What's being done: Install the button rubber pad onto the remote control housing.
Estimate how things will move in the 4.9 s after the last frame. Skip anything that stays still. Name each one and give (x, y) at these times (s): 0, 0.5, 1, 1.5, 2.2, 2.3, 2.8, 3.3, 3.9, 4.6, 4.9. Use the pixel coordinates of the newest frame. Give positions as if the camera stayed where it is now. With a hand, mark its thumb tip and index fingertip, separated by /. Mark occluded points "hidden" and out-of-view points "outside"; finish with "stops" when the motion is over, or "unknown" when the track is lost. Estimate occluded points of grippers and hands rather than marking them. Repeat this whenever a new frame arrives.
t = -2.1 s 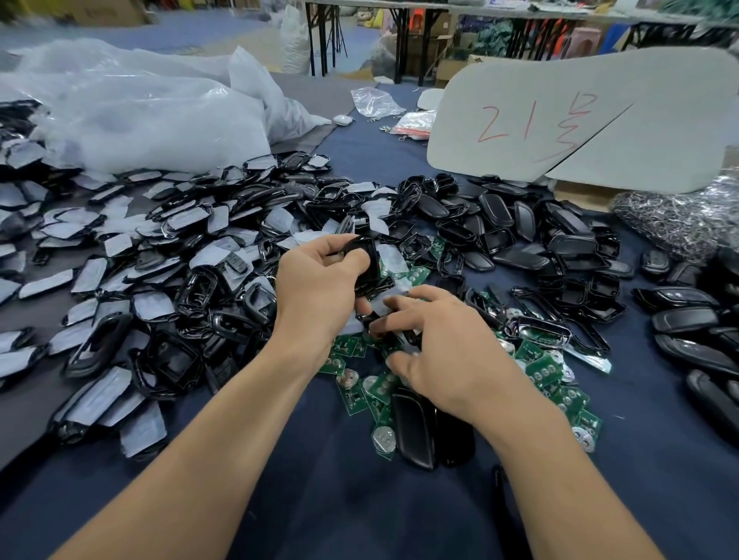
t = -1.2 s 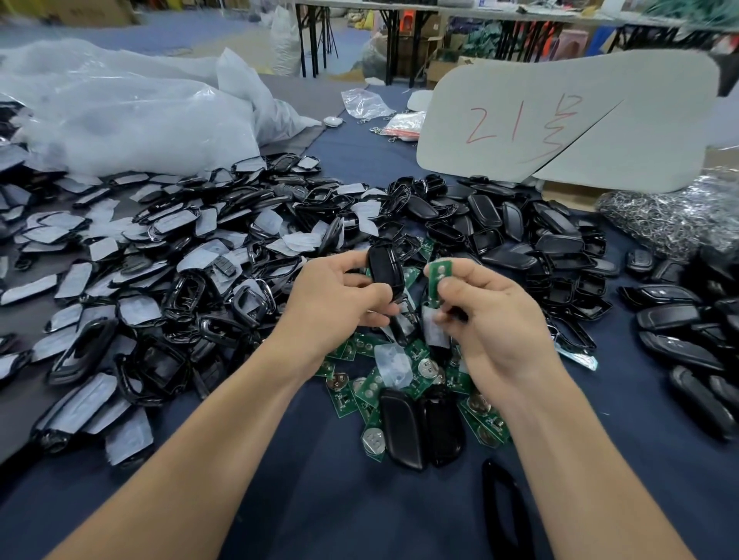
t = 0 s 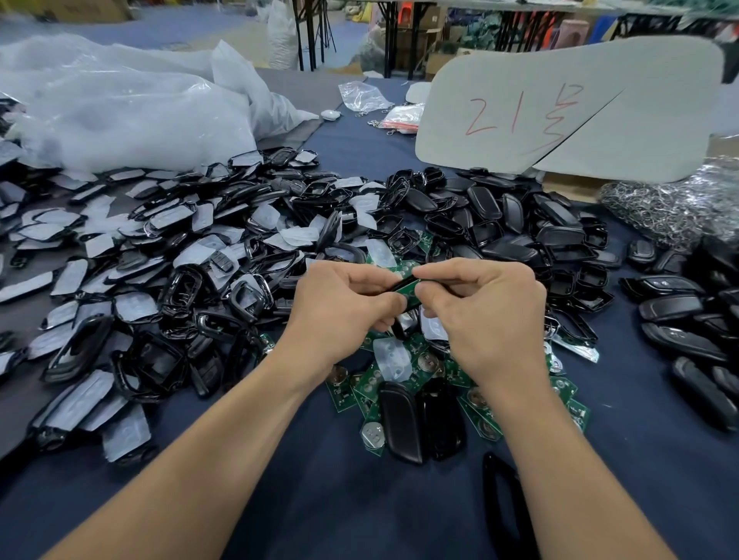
black remote housing shell: (404, 284) (413, 284) (409, 283) (409, 280) (376, 275) (369, 273) (392, 286) (398, 289) (410, 288) stops
green circuit board: (410, 291) (420, 288) (414, 290) (410, 287) (377, 273) (369, 269) (393, 285) (400, 275) hidden hidden hidden
black remote cover with translucent rubber pad: hidden hidden hidden hidden (468, 299) (463, 298) (436, 292) (422, 281) stops
left hand: (404, 301)/(403, 285) (405, 312)/(416, 282) (405, 306)/(419, 280) (405, 294)/(410, 280) (383, 286)/(383, 262) (376, 283)/(365, 256) (398, 285)/(395, 271) (404, 282)/(407, 276) (406, 293)/(411, 270) (399, 278)/(403, 259) (406, 288)/(409, 256)
right hand: (416, 282)/(412, 268) (423, 278)/(422, 261) (424, 277)/(425, 266) (414, 272)/(430, 272) (479, 262)/(468, 287) (459, 281)/(471, 318) (433, 282)/(440, 287) (420, 269)/(431, 282) (416, 283)/(430, 291) (402, 301)/(410, 260) (397, 305)/(402, 257)

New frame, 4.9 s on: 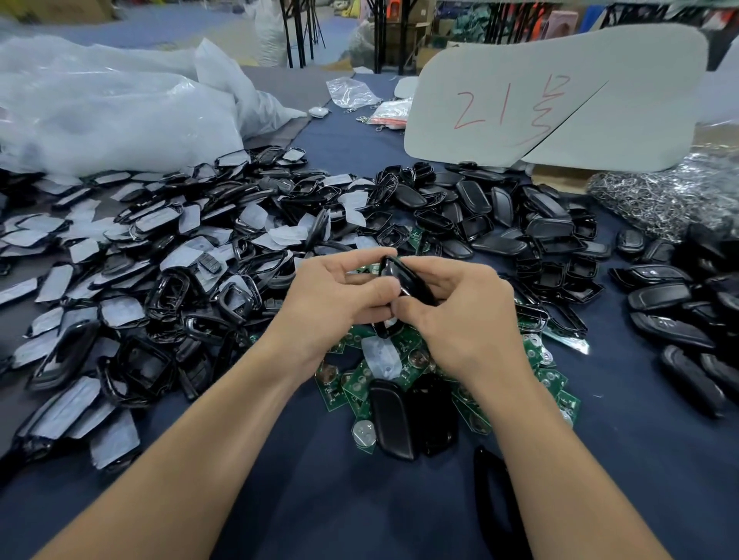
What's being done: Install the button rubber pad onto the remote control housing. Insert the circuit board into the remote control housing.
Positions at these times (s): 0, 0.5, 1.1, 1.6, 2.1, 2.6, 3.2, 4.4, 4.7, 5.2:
black remote housing shell: (402, 285) (392, 285) (400, 282) (390, 277) (402, 289) (385, 283) (387, 282) (373, 274) (384, 279) hidden
black remote cover with translucent rubber pad: (410, 282) (399, 280) (421, 274) (435, 273) (411, 280) (391, 281) (389, 279) (376, 273) (388, 278) hidden
left hand: (396, 285)/(397, 252) (397, 278)/(389, 260) (389, 260)/(385, 249) (379, 253)/(383, 244) (396, 270)/(392, 253) (394, 280)/(389, 250) (381, 272)/(392, 258) (363, 252)/(389, 255) (360, 237)/(401, 260) (382, 248)/(402, 252)
right hand: (387, 302)/(389, 254) (386, 297)/(366, 272) (432, 275)/(401, 269) (428, 280)/(420, 269) (424, 276)/(402, 267) (395, 297)/(389, 256) (402, 280)/(394, 259) (381, 287)/(376, 271) (398, 290)/(387, 281) (472, 273)/(483, 240)

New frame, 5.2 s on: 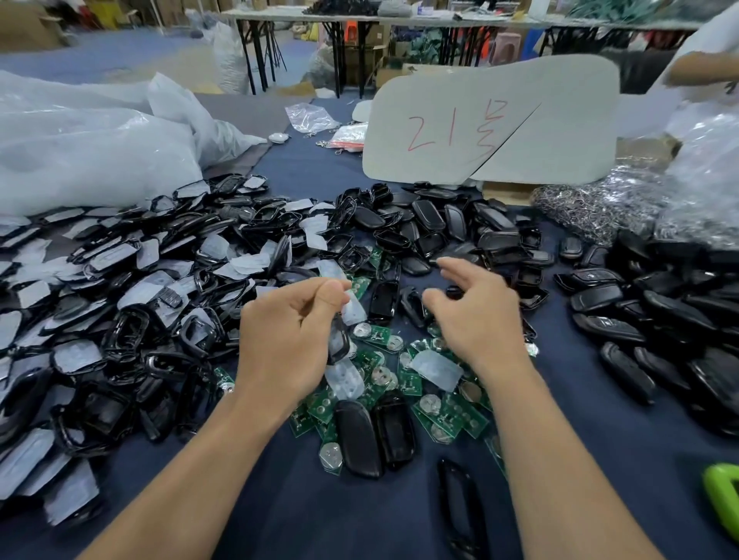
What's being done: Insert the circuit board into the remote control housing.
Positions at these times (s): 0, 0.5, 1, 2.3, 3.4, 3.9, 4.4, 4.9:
black remote housing shell: (383, 300) (383, 300) (371, 309) (334, 289) (344, 290) (353, 285) (363, 298) (363, 291)
green circuit board: hidden hidden hidden (388, 299) (370, 292) (366, 302) (379, 297) (366, 297)
left hand: (336, 274)/(356, 276) (345, 282)/(366, 276) (335, 299)/(349, 275) (338, 302)/(328, 267) (369, 306)/(350, 251) (353, 307)/(344, 280) (359, 307)/(352, 276) (361, 305)/(370, 275)
right hand: (428, 289)/(436, 257) (394, 312)/(384, 282) (383, 291)/(382, 310) (393, 294)/(395, 277) (372, 296)/(376, 289) (372, 309)/(380, 304) (372, 301)/(382, 292) (375, 296)/(364, 284)

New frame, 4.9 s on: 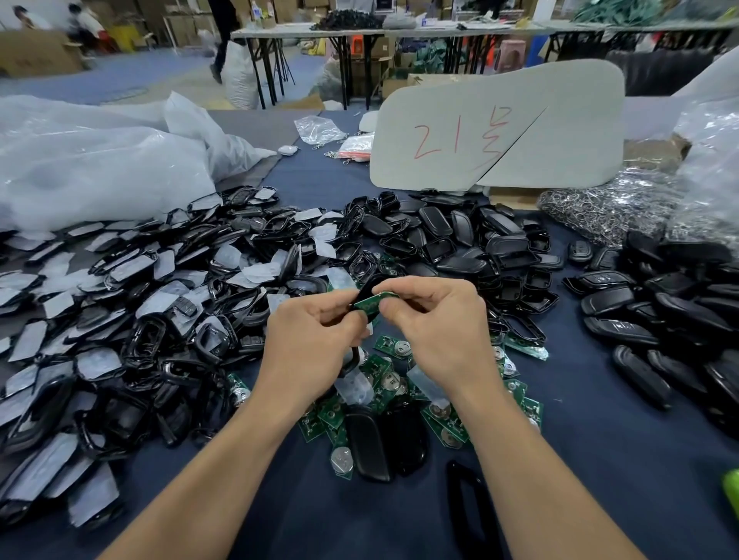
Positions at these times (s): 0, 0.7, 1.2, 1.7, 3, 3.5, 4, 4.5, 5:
black remote housing shell: (369, 294) (372, 298) (370, 297) (417, 321) (425, 334) (406, 324) (388, 298) (391, 295) (399, 301)
green circuit board: (374, 303) (373, 306) (374, 304) (420, 333) (426, 340) (406, 330) (390, 303) (394, 301) (399, 306)
left hand: (369, 310)/(378, 280) (361, 316)/(367, 293) (364, 312)/(375, 295) (412, 340)/(430, 319) (418, 346)/(442, 346) (395, 339)/(419, 334) (383, 317)/(379, 297) (387, 314)/(385, 288) (386, 323)/(396, 300)
right hand: (382, 302)/(372, 289) (380, 300)/(373, 285) (381, 301)/(376, 295) (431, 338)/(432, 342) (428, 336)/(444, 321) (405, 324)/(414, 309) (396, 303)/(404, 291) (401, 300)/(407, 287) (397, 294)/(415, 269)

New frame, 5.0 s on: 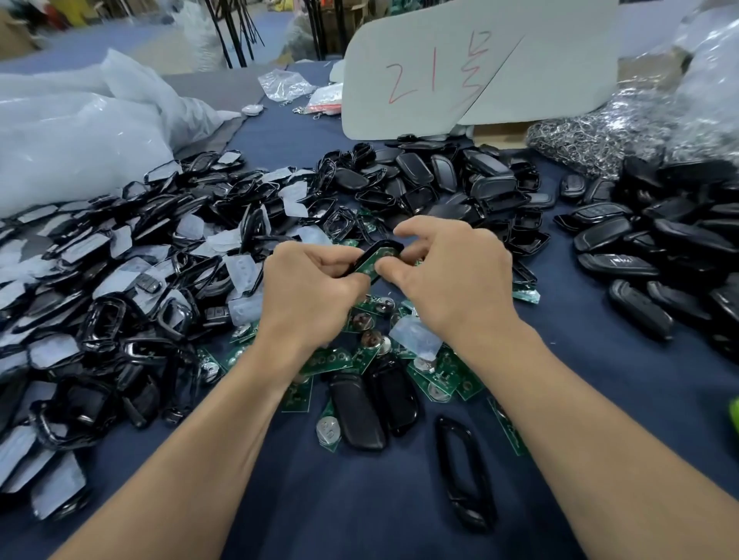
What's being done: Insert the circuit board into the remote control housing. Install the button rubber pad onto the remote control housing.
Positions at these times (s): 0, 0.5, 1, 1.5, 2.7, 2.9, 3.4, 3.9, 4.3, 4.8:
black remote housing shell: (376, 257) (366, 261) (217, 222) (198, 237) (205, 238) (207, 238) (206, 237) (219, 225) (248, 229) (286, 235)
green circuit board: (376, 263) (367, 267) (216, 221) (199, 236) (206, 237) (207, 237) (205, 235) (214, 220) (246, 226) (287, 235)
black remote cover with translucent rubber pad: hidden hidden hidden hidden hidden hidden (211, 169) (314, 238) (324, 244) (332, 247)
left hand: (364, 283)/(373, 257) (357, 272)/(377, 238) (228, 233)/(210, 213) (192, 232)/(201, 236) (197, 236)/(204, 230) (199, 235)/(204, 229) (197, 237)/(203, 230) (234, 227)/(242, 231) (292, 218)/(306, 233) (327, 230)/(322, 234)
right hand: (373, 249)/(392, 221) (373, 265)/(376, 259) (303, 212)/(281, 205) (202, 195)/(181, 196) (220, 184)/(213, 184) (221, 193)/(210, 186) (232, 175)/(215, 177) (326, 260)/(310, 247) (338, 267)/(316, 259) (338, 258)/(320, 247)

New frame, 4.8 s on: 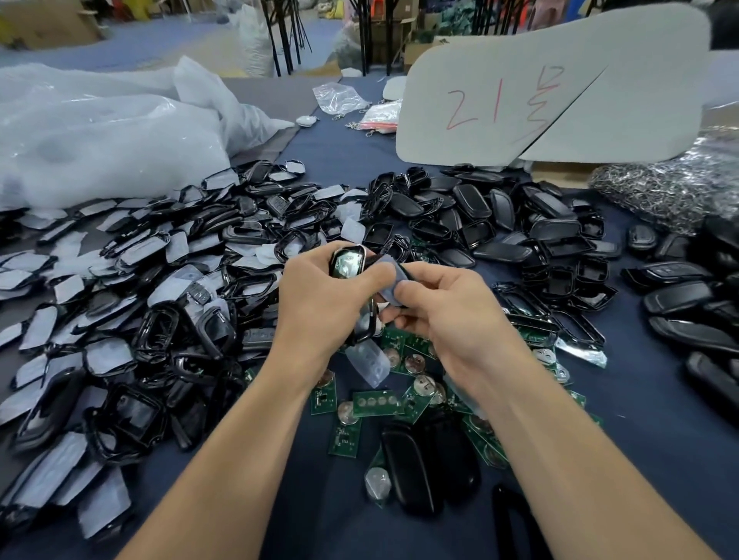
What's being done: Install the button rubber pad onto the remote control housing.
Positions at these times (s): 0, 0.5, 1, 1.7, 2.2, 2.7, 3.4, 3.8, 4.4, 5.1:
black remote housing shell: (346, 264) (343, 266) (351, 269) (349, 269) (350, 272) (345, 263) (378, 271) (391, 277) (364, 279) (361, 277)
green circuit board: (348, 264) (344, 266) (351, 270) (349, 270) (350, 273) (345, 262) (379, 267) (373, 271) (363, 277) (360, 277)
black remote cover with translucent rubber pad: (390, 281) (400, 276) (401, 277) (398, 273) (406, 287) (399, 291) (393, 270) (400, 267) (427, 247) (401, 248)
left hand: (390, 265)/(381, 267) (383, 269)/(371, 277) (385, 273)/(368, 296) (389, 272)/(369, 297) (390, 282)/(371, 299) (384, 264)/(389, 241) (372, 267)/(388, 238) (387, 279)/(396, 241) (365, 288)/(382, 242) (399, 259)/(398, 236)
right hand: (394, 292)/(378, 280) (408, 280)/(409, 265) (420, 269)/(408, 261) (409, 268)/(403, 266) (431, 253)/(409, 285) (409, 300)/(376, 300) (388, 297)/(379, 276) (396, 292)/(397, 271) (434, 259)/(402, 246) (413, 262)/(413, 249)

